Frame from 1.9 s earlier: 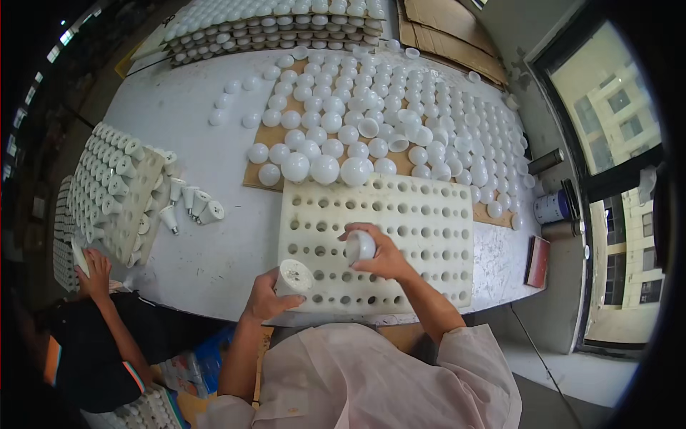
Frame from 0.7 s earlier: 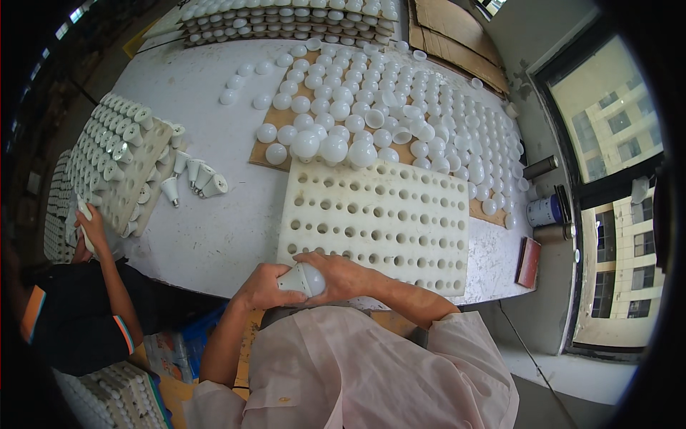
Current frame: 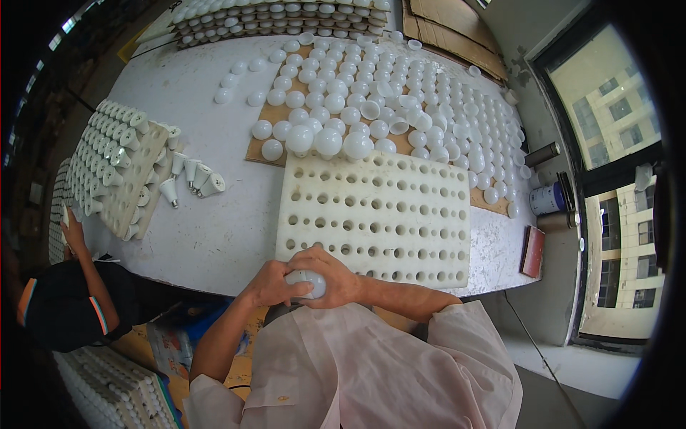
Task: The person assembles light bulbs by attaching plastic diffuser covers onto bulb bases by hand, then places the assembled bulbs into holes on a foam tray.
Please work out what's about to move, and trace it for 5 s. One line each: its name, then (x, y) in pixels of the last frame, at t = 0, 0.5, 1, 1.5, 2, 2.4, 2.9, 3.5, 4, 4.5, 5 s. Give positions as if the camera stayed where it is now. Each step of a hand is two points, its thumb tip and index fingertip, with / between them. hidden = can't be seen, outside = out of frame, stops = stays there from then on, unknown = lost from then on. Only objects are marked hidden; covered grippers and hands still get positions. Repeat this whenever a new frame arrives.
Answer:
white foam tray with holes: (375, 217) (375, 217) (375, 217) (375, 217) (370, 218) (360, 222) (368, 224) stops
white dome diffuser cover: (312, 284) (317, 257) (332, 215) (386, 150) (382, 154) stops
white LED bulb base: (293, 282) (298, 271) (315, 239) hidden hidden hidden hidden hidden hidden hidden hidden
white dome diffuser cover: hidden hidden hidden hidden (440, 158) (434, 159) (447, 149) (430, 206) (363, 229) (343, 250) (337, 257)
white LED bulb base: (212, 184) (212, 184) (212, 184) (212, 184) (212, 184) (212, 184) (212, 184) (221, 195) (295, 234) (308, 262) (307, 266)
left hand: (309, 288)/(304, 282) (309, 260)/(313, 270) (299, 228)/(323, 247) (261, 237)/(261, 236) (287, 254)/(271, 235) (279, 262)/(267, 244) (218, 210)/(203, 189) (224, 206)/(211, 194) (302, 253)/(310, 234) (313, 282)/(317, 264) (313, 286)/(315, 268)
right hand: (304, 296)/(294, 269) (307, 279)/(304, 235) (317, 240)/(330, 202) (395, 155)/(405, 138) (424, 177)/(426, 177) (429, 165)/(447, 153) (439, 150)/(456, 147) (438, 218)/(431, 192) (364, 246)/(356, 208) (339, 273)/(332, 228) (331, 281)/(323, 237)

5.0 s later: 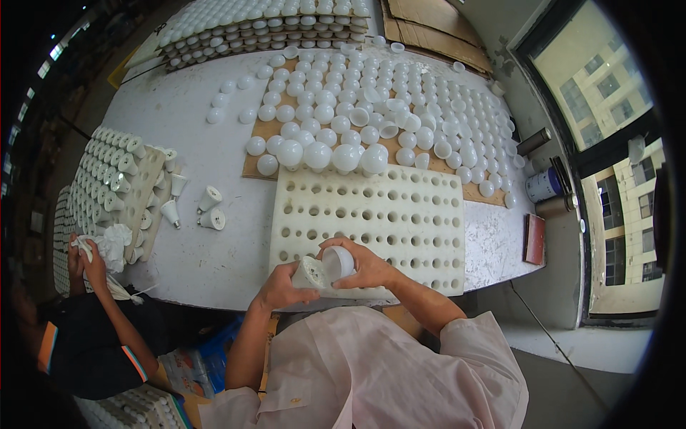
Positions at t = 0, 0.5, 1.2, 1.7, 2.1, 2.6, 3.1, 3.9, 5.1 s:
white dome diffuser cover: (338, 263) (327, 282) (334, 258) (432, 177) (391, 162) (401, 163) stops
white LED bulb base: (310, 275) (307, 282) (315, 277) (415, 184) hidden hidden hidden hidden hidden
white dome diffuser cover: hidden hidden (421, 158) (421, 158) (421, 158) (438, 166) (434, 229) (349, 264) (334, 288)
white LED bulb base: (213, 220) (213, 220) (213, 220) (213, 220) (213, 220) (213, 220) (220, 226) (314, 272) (313, 286)
left hand: (318, 294)/(318, 276) (324, 301)/(316, 289) (329, 268)/(331, 279) (278, 281)/(277, 278) (257, 287)/(247, 279) (218, 246)/(206, 226) (223, 238)/(212, 224) (321, 295)/(322, 271) (327, 302)/(324, 294)
right hand: (335, 287)/(323, 245) (327, 307)/(311, 265) (325, 284)/(321, 246) (416, 188)/(441, 170) (394, 169)/(405, 151) (431, 172)/(442, 157) (444, 220)/(429, 217) (347, 289)/(334, 244) (322, 302)/(312, 268)

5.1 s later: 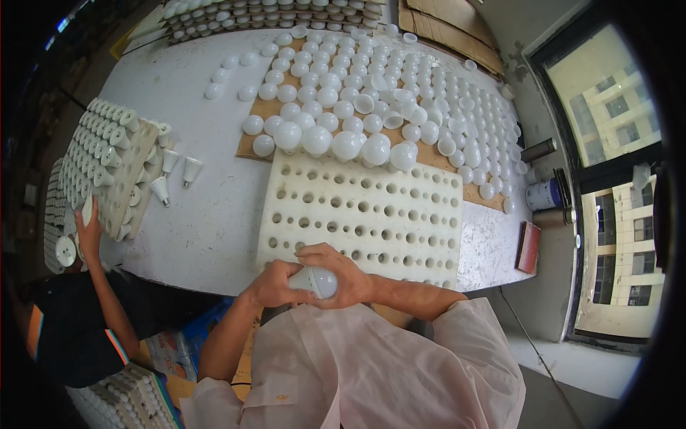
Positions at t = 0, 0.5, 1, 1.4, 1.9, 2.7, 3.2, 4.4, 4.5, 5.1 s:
white foam tray with holes: (362, 220) (362, 220) (362, 220) (362, 220) (362, 220) (368, 228) (367, 226) (345, 214) stops
white dome diffuser cover: (324, 282) (335, 259) (343, 253) (358, 228) (417, 168) (412, 160) stops
white LED bulb base: (302, 280) (315, 259) (330, 253) (352, 239) hidden hidden hidden hidden hidden hidden
white dome diffuser cover: hidden hidden hidden hidden hidden hidden hidden (347, 109) (344, 108) (337, 93)
left hand: (315, 297)/(313, 287) (324, 269)/(321, 271) (337, 262)/(331, 267) (324, 228)/(337, 246) (240, 233)/(236, 231) (267, 259)/(266, 257) (266, 254)/(265, 255) (223, 230)/(212, 217) (217, 219)/(204, 203) (214, 187)/(198, 173)
right hand: (310, 297)/(303, 261) (319, 273)/(324, 248) (329, 269)/(334, 228) (349, 244)/(366, 207) (409, 179)/(426, 149) (452, 238)/(449, 236) (453, 233)/(450, 230) (366, 121)/(360, 106) (346, 120)/(337, 107) (333, 112)/(333, 88)

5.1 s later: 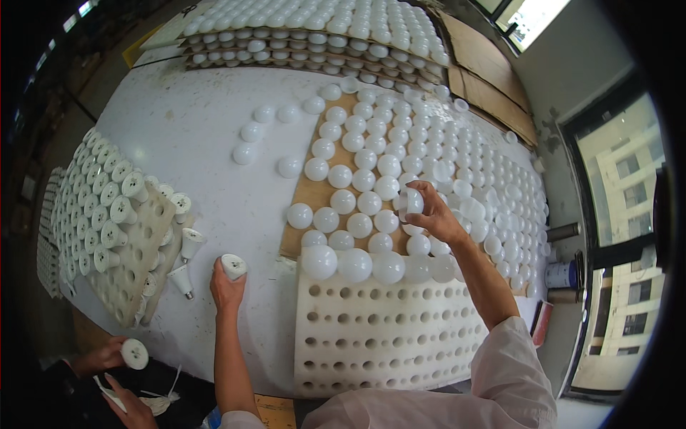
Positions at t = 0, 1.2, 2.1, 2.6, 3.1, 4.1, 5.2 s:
white dome diffuser cover: (411, 202) (404, 400) (418, 424) (444, 337) (478, 260) stops
white LED bulb base: (233, 267) (387, 408) (397, 424) (430, 350) hidden hidden hidden
white dome diffuser cover: hidden hidden hidden hidden hidden (490, 224) (441, 370)
white LED bulb base: (181, 281) (181, 281) (181, 281) (181, 281) (181, 281) (188, 311) (427, 401)
left hand: (244, 277)/(224, 259) (386, 418)/(376, 395) (405, 423)/(386, 408) (341, 379)/(342, 378) (276, 367)/(270, 359) (192, 320)/(176, 305) (406, 406)/(406, 383)
right hand: (405, 227)/(404, 190) (398, 414)/(388, 386) (403, 425)/(408, 422) (424, 346)/(444, 318) (466, 265)/(482, 241) (482, 234)/(495, 213) (431, 389)/(438, 352)

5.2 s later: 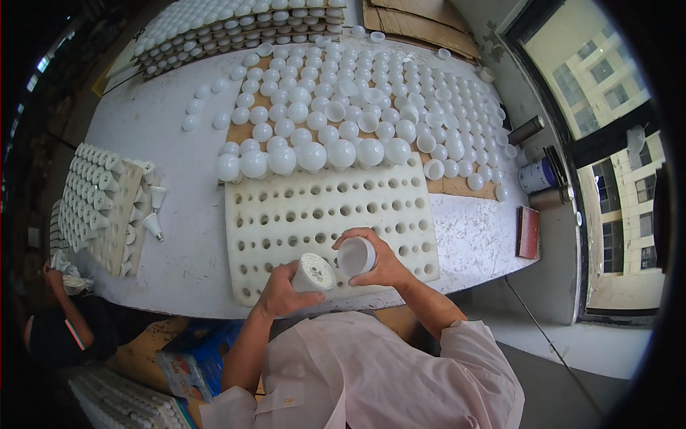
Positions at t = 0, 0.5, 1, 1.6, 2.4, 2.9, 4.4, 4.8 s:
white dome diffuser cover: (356, 256) (331, 280) (323, 288) (312, 297) (310, 306) (315, 308) (443, 168) (424, 151)
white LED bulb base: (314, 273) (302, 292) (298, 293) (292, 297) (291, 308) (296, 308) (424, 171) hidden
left hand: (320, 298)/(321, 273) (312, 315)/(309, 289) (308, 317)/(303, 292) (309, 310)/(302, 297) (306, 302)/(309, 301) (309, 306)/(308, 301) (230, 286)/(232, 283) (221, 296)/(220, 292)
right hand: (350, 281)/(345, 233) (331, 306)/(314, 267) (325, 310)/(305, 271) (313, 313)/(292, 281) (305, 320)/(288, 293) (307, 321)/(292, 296) (421, 175)/(446, 158) (436, 158)/(441, 132)

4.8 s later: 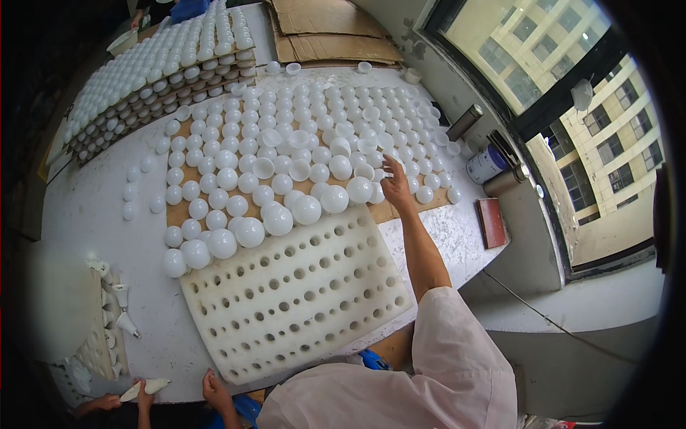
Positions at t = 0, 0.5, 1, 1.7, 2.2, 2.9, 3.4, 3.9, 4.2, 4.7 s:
white dome diffuser cover: hidden (402, 188) (339, 267) (357, 260) (352, 276) (306, 310) (310, 296) stops
white LED bulb base: (126, 324) (126, 324) (127, 318) (175, 336) (249, 349) (327, 362) (318, 349) hidden hidden hidden
left hand: (212, 376)/(210, 372) (196, 366)/(186, 362) (138, 317)/(130, 326) (192, 332)/(173, 324) (265, 350)/(248, 338) (321, 309)/(328, 309) (310, 309)/(308, 314) (255, 306)/(261, 288) (266, 282)/(265, 261) (272, 275)/(256, 261)
right hand: (377, 187)/(376, 158) (391, 193)/(403, 181) (346, 273)/(345, 250) (355, 268)/(363, 241) (352, 282)/(352, 258) (306, 324)/(294, 294) (379, 281)/(383, 259) (467, 197)/(471, 189) (456, 172)/(459, 162) (461, 154)/(462, 151)

